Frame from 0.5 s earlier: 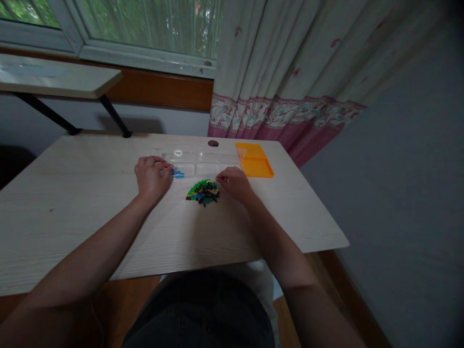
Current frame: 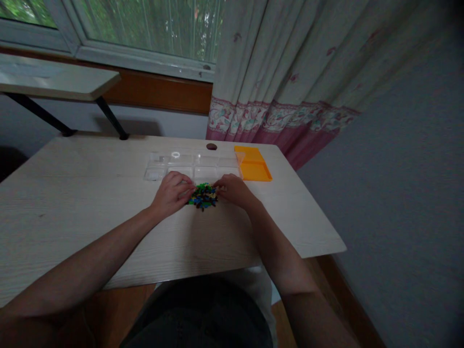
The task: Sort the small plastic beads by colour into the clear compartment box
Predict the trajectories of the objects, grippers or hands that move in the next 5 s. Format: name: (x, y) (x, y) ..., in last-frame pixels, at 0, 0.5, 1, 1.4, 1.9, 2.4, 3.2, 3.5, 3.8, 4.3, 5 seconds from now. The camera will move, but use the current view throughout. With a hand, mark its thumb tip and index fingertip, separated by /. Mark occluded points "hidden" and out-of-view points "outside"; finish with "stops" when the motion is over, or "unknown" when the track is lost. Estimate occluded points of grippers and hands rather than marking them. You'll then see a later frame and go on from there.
blue plastic bead: hidden hidden hidden hidden (201, 188) (199, 189) (191, 183) (175, 173) (171, 170) (175, 172) (172, 170)
left hand: (193, 191)/(196, 190) (204, 212)/(203, 197) (204, 205)/(202, 193) (205, 205)/(203, 191) (202, 195)/(200, 189) (201, 194)/(199, 191) (191, 184)/(188, 186) (175, 172)/(171, 181) (171, 170)/(167, 177) (175, 173)/(174, 173) (171, 171)/(173, 169)
right hand: (219, 190)/(213, 188) (218, 191)/(214, 190) (216, 188)/(214, 189) (214, 187)/(213, 187) (201, 188)/(201, 188) (198, 188)/(199, 190) (204, 185)/(203, 188) (207, 190)/(205, 189) (205, 192)/(205, 191) (205, 191)/(206, 192) (206, 186)/(206, 187)

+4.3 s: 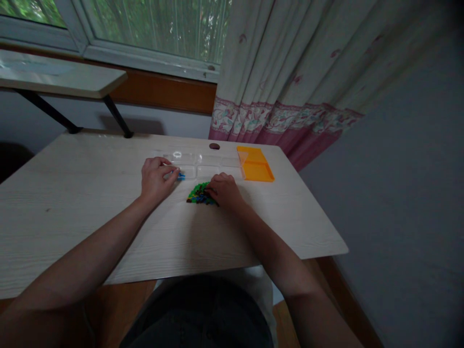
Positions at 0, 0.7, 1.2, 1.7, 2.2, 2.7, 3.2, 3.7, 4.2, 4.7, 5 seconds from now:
blue plastic bead: hidden hidden (206, 182) (200, 185) (199, 186) (177, 173) (175, 170) (177, 172) (174, 171) (176, 172) hidden
left hand: (178, 170)/(177, 171) (174, 169)/(176, 167) (194, 184)/(198, 178) (198, 189)/(202, 183) (197, 188)/(200, 184) (174, 171)/(173, 171) (173, 168)/(171, 169) (176, 171)/(173, 170) (173, 169)/(171, 168) (174, 167)/(174, 166) (188, 180)/(191, 180)
right hand: (207, 190)/(208, 190) (208, 185)/(208, 186) (206, 183)/(206, 184) (202, 185)/(202, 188) (202, 185)/(200, 189) (209, 177)/(206, 179) (211, 175)/(207, 177) (212, 175)/(208, 177) (212, 176)/(208, 178) (213, 175)/(209, 177) (210, 181)/(209, 182)

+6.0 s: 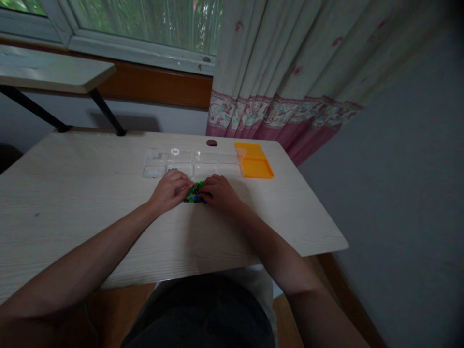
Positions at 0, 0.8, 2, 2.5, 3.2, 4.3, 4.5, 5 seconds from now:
blue plastic bead: (200, 193) (198, 185) (195, 185) (174, 170) hidden hidden hidden hidden
left hand: (192, 186)/(193, 187) (194, 191)/(200, 184) (192, 187)/(194, 184) (171, 169)/(170, 168) (179, 174)/(180, 174) (185, 179)/(185, 180) (186, 180)/(186, 180) (188, 182)/(189, 182)
right hand: (200, 196)/(200, 194) (200, 187)/(198, 188) (201, 186)/(197, 188) (204, 184)/(200, 184) (203, 192)/(202, 191) (196, 199)/(198, 198) (197, 198)/(197, 199) (202, 184)/(200, 186)

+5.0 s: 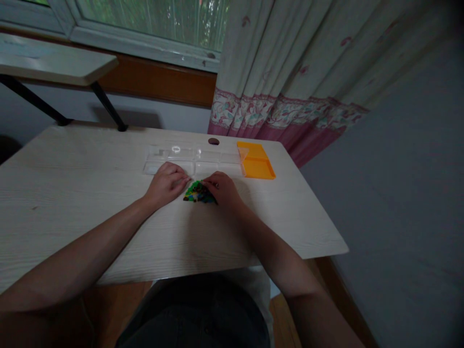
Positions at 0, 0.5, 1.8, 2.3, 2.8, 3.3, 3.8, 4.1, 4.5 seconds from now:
blue plastic bead: (202, 182) (196, 183) (172, 166) (172, 165) (171, 166) hidden hidden hidden hidden
left hand: (188, 180)/(189, 180) (195, 188)/(198, 181) (171, 164)/(169, 164) (171, 165)/(168, 166) (169, 163)/(172, 163) (182, 173)/(183, 174) (186, 177)/(188, 178) (185, 177)/(187, 179) (196, 191)/(199, 183)
right hand: (203, 182)/(201, 185) (197, 182)/(196, 188) (204, 177)/(199, 179) (203, 176)/(198, 179) (204, 178)/(199, 180) (201, 189)/(201, 189) (202, 195)/(198, 193) (201, 193)/(199, 193) (199, 184)/(198, 187)

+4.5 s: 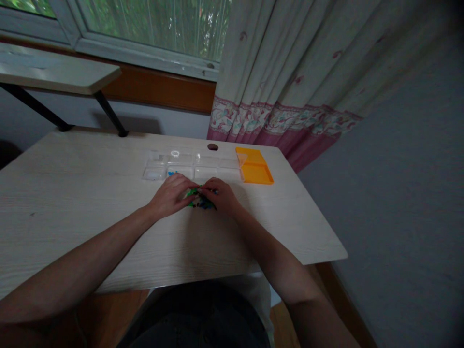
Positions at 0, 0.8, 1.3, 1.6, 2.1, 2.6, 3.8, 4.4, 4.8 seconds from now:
blue plastic bead: hidden hidden hidden hidden hidden (192, 191) (189, 188) (176, 173) (174, 172)
left hand: (196, 196)/(198, 188) (194, 193)/(194, 192) (189, 184)/(188, 185) (189, 184)/(189, 186) (191, 186)/(190, 187) (192, 194)/(192, 197) (190, 188)/(190, 189) (175, 172)/(172, 170) (173, 171)/(171, 171)
right hand: (198, 189)/(197, 192) (198, 189)/(197, 196) (209, 205)/(203, 199) (210, 206)/(204, 195) (214, 191)/(208, 188) stops

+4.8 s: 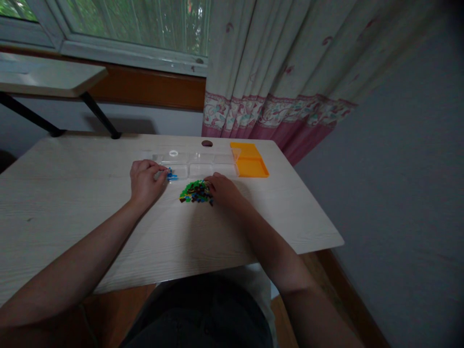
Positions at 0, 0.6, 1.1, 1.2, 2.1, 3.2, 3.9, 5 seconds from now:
blue plastic bead: hidden hidden hidden hidden hidden (193, 189) (192, 188) (172, 171)
left hand: (168, 170)/(166, 170) (171, 172)/(171, 171) (183, 183)/(185, 183) (183, 184)/(185, 184) (184, 185)/(186, 184) (193, 199)/(193, 193) (190, 193)/(192, 191) (170, 171)/(168, 170)
right hand: (210, 185)/(204, 182) (210, 185)/(204, 181) (206, 193)/(204, 192) (206, 193)/(204, 193) (207, 194)/(202, 192) (192, 189)/(195, 190) (194, 187)/(194, 189) (215, 187)/(212, 186)

